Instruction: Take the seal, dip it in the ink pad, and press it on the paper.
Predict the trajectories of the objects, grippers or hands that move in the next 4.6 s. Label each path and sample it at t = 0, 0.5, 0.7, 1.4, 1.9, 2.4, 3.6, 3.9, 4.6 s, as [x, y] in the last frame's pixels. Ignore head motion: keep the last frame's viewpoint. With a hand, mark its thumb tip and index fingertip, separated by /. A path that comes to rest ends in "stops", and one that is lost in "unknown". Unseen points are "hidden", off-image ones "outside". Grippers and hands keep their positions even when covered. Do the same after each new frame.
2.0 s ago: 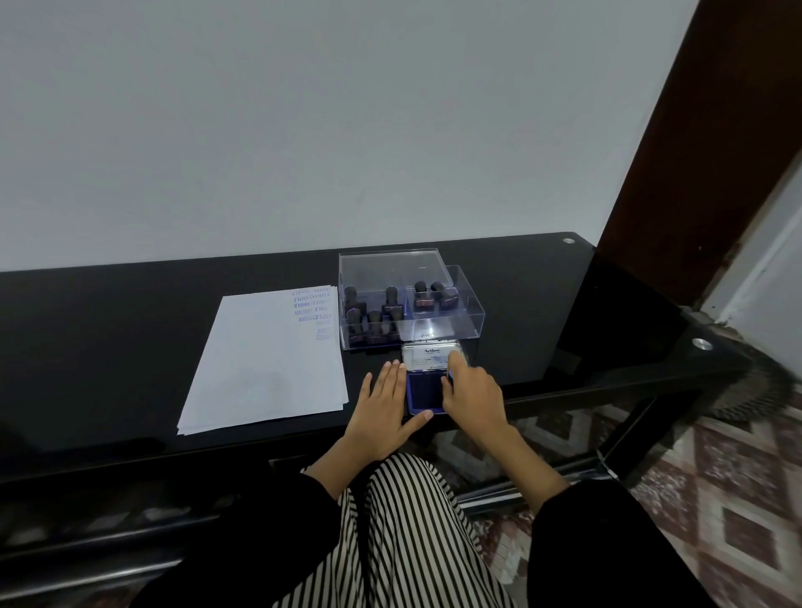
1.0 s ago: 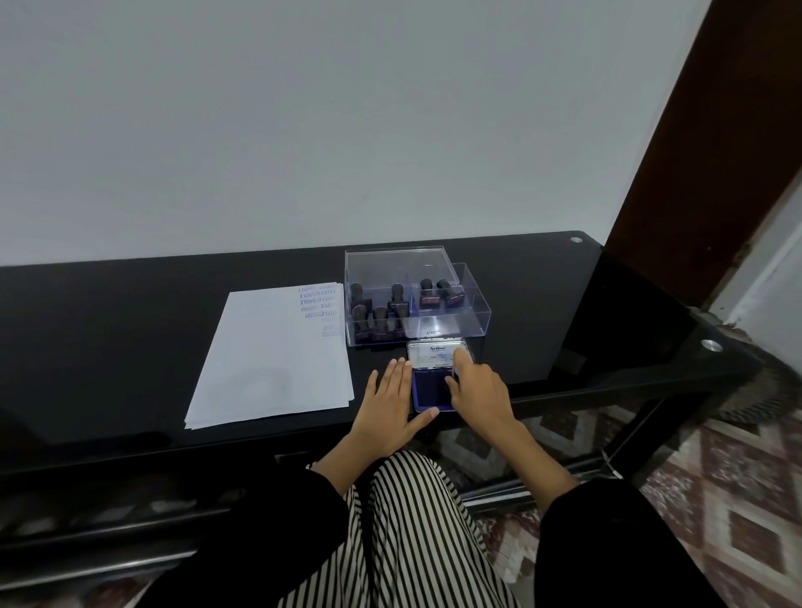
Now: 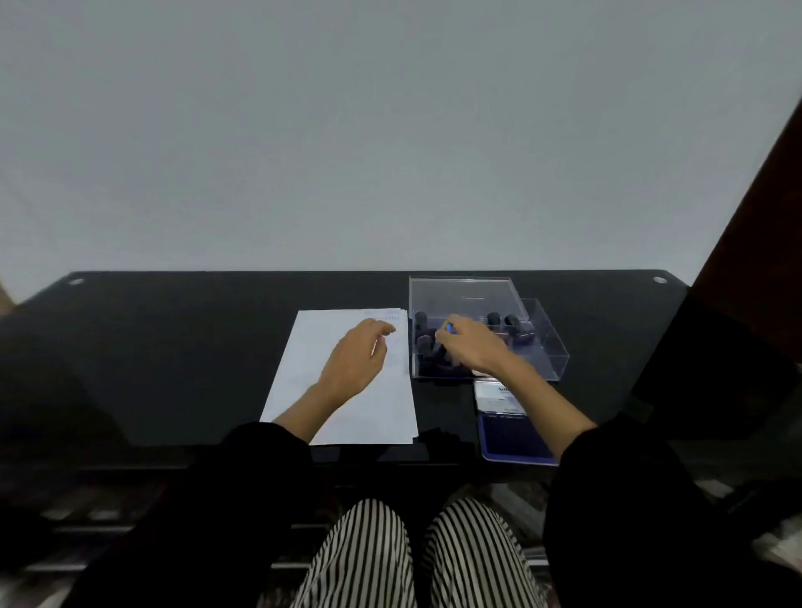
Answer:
black rubber stamp with blue cap: [444, 343] [394, 351] [393, 359] [393, 365] [386, 366] [387, 366] [392, 337] [424, 356] [510, 407]
left hand: [381, 337]/[391, 328] [359, 351]/[367, 335] [367, 354]/[370, 338] [373, 361]/[372, 341] [375, 361]/[372, 340] [374, 361]/[371, 341] [366, 357]/[370, 341] [388, 340]/[400, 326] [513, 461]/[489, 391]
right hand: [438, 331]/[446, 344] [390, 337]/[391, 341] [388, 342]/[391, 344] [383, 343]/[392, 335] [382, 346]/[389, 340] [381, 345]/[388, 337] [399, 323]/[398, 317] [445, 312]/[447, 314] [499, 396]/[508, 402]

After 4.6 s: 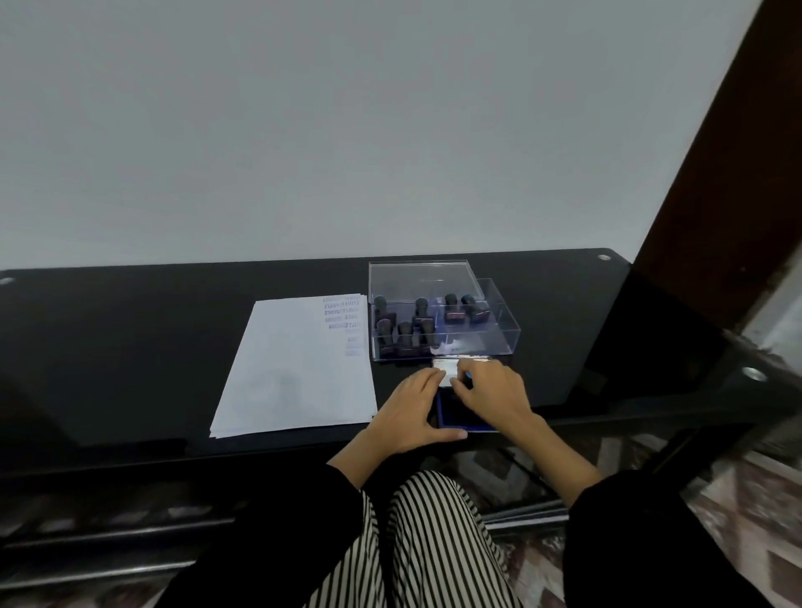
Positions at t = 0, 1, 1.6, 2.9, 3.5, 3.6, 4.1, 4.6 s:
black rubber stamp with blue cap: [464, 380] [462, 402] [457, 386] [457, 385] [439, 362] [410, 360] [351, 345] [346, 355]
left hand: [467, 430]/[445, 367] [470, 435]/[443, 372] [469, 431]/[443, 374] [469, 432]/[443, 373] [395, 385]/[406, 354] [359, 361]/[368, 339] [327, 356]/[316, 334] [329, 364]/[317, 340]
right hand: [452, 370]/[462, 375] [456, 414]/[465, 411] [462, 369]/[464, 370] [461, 366]/[465, 367] [429, 346]/[441, 366] [411, 335]/[418, 354] [345, 319]/[356, 328] [342, 327]/[353, 337]

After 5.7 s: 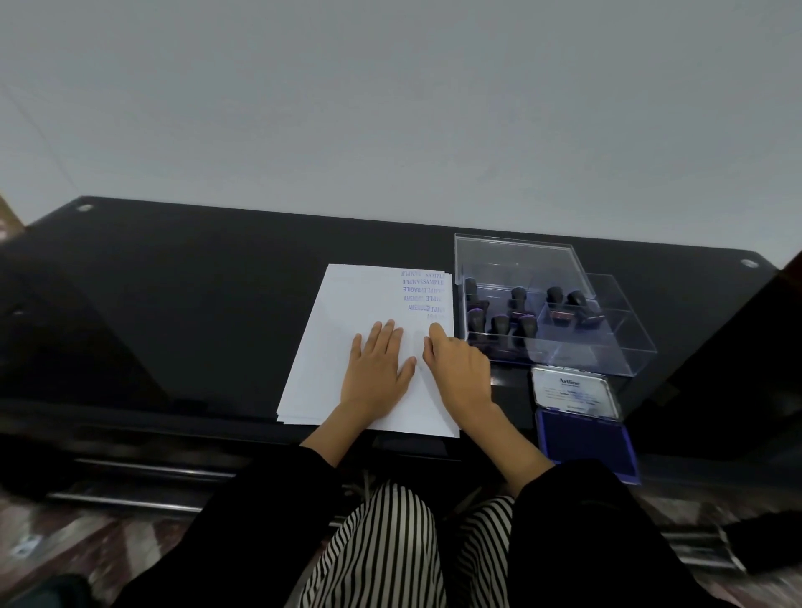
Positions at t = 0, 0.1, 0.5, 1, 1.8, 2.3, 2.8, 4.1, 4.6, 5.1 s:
black rubber stamp with blue cap: [429, 352] [429, 352] [430, 350] [428, 351] [524, 388] [550, 387] [545, 280] hidden [496, 294] [496, 294]
black rubber stamp with blue cap: [472, 293] [472, 293] [472, 293] [472, 293] [472, 293] [472, 293] hidden [483, 288] [497, 264] [596, 326]
left hand: [410, 354]/[397, 321] [410, 354]/[397, 321] [411, 354]/[398, 322] [411, 354]/[398, 320] [401, 361]/[408, 361] [462, 358]/[471, 336] [497, 289]/[499, 267] [478, 284]/[469, 255] [476, 267]/[471, 246] [530, 343]/[534, 315]
right hand: [429, 342]/[436, 349] [433, 325]/[440, 335] [435, 323]/[442, 333] [430, 330]/[436, 338] [515, 371]/[518, 383] [543, 372]/[552, 383] [543, 268]/[561, 269] [475, 282]/[486, 294] [499, 254]/[503, 267] [591, 310]/[601, 308]

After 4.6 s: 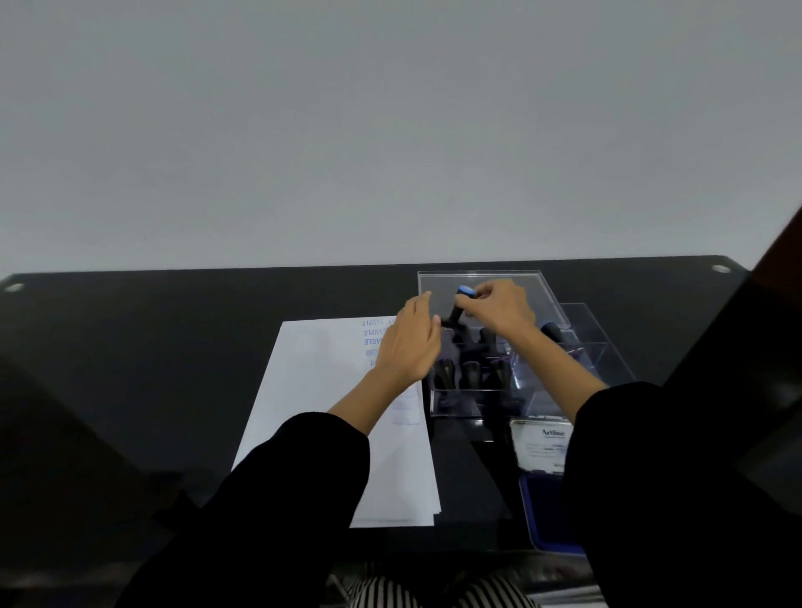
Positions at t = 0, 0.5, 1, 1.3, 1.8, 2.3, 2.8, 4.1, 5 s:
black rubber stamp with blue cap: [459, 308] [572, 383] [590, 509] [589, 516] [575, 498] [575, 504] [569, 498] [568, 492] [424, 342]
left hand: [436, 315]/[429, 291] [497, 407]/[500, 370] [595, 592]/[529, 453] [594, 595]/[514, 448] [606, 593]/[522, 450] [606, 599]/[520, 445] [602, 592]/[521, 445] [597, 591]/[519, 446] [357, 369]/[375, 353]
right hand: [459, 297]/[467, 309] [561, 361]/[572, 355] [567, 491]/[585, 471] [565, 503]/[588, 479] [553, 478]/[563, 473] [564, 473]/[573, 485] [563, 473]/[564, 480] [560, 466]/[562, 476] [409, 324]/[435, 340]

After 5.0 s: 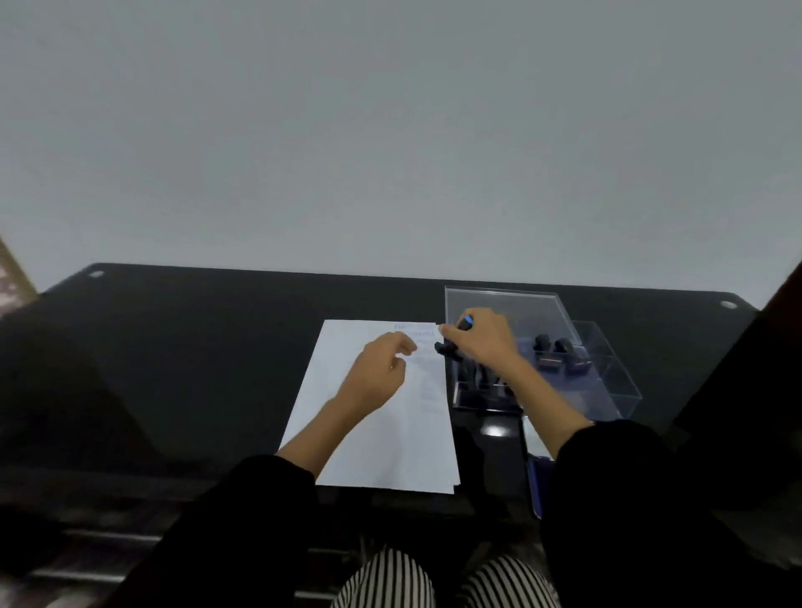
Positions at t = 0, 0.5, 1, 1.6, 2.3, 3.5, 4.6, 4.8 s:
black rubber stamp with blue cap: [455, 338] [410, 353] [404, 359] [403, 359] [404, 358] [556, 380] [566, 469] [568, 481]
left hand: [394, 359]/[410, 347] [381, 358]/[375, 336] [383, 362]/[374, 337] [382, 361]/[374, 336] [383, 362]/[374, 337] [527, 436]/[521, 392] [598, 543]/[536, 433] [594, 541]/[536, 433]
right hand: [441, 325]/[463, 339] [407, 343]/[419, 346] [405, 344]/[410, 349] [409, 346]/[410, 351] [403, 343]/[407, 346] [550, 368]/[565, 384] [553, 455]/[567, 465] [550, 495]/[569, 494]

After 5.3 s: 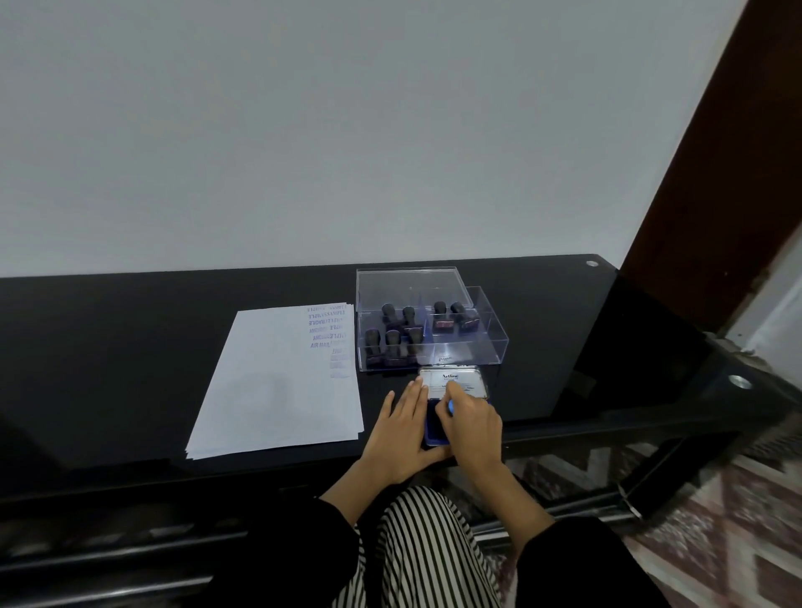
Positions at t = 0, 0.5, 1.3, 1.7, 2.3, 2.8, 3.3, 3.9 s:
black rubber stamp with blue cap: [449, 410] [444, 393] [452, 414] [447, 394] [445, 384] [395, 341] [320, 319] [315, 341]
left hand: [458, 449]/[426, 381] [461, 448]/[426, 381] [456, 447]/[427, 382] [458, 446]/[427, 381] [461, 454]/[426, 381] [359, 368]/[364, 337] [275, 337]/[284, 316] [289, 350]/[287, 329]
right hand: [440, 421]/[448, 418] [444, 380]/[443, 384] [433, 433]/[445, 423] [443, 381]/[447, 381] [443, 381]/[446, 389] [391, 338]/[396, 347] [323, 306]/[327, 312] [312, 324]/[320, 332]

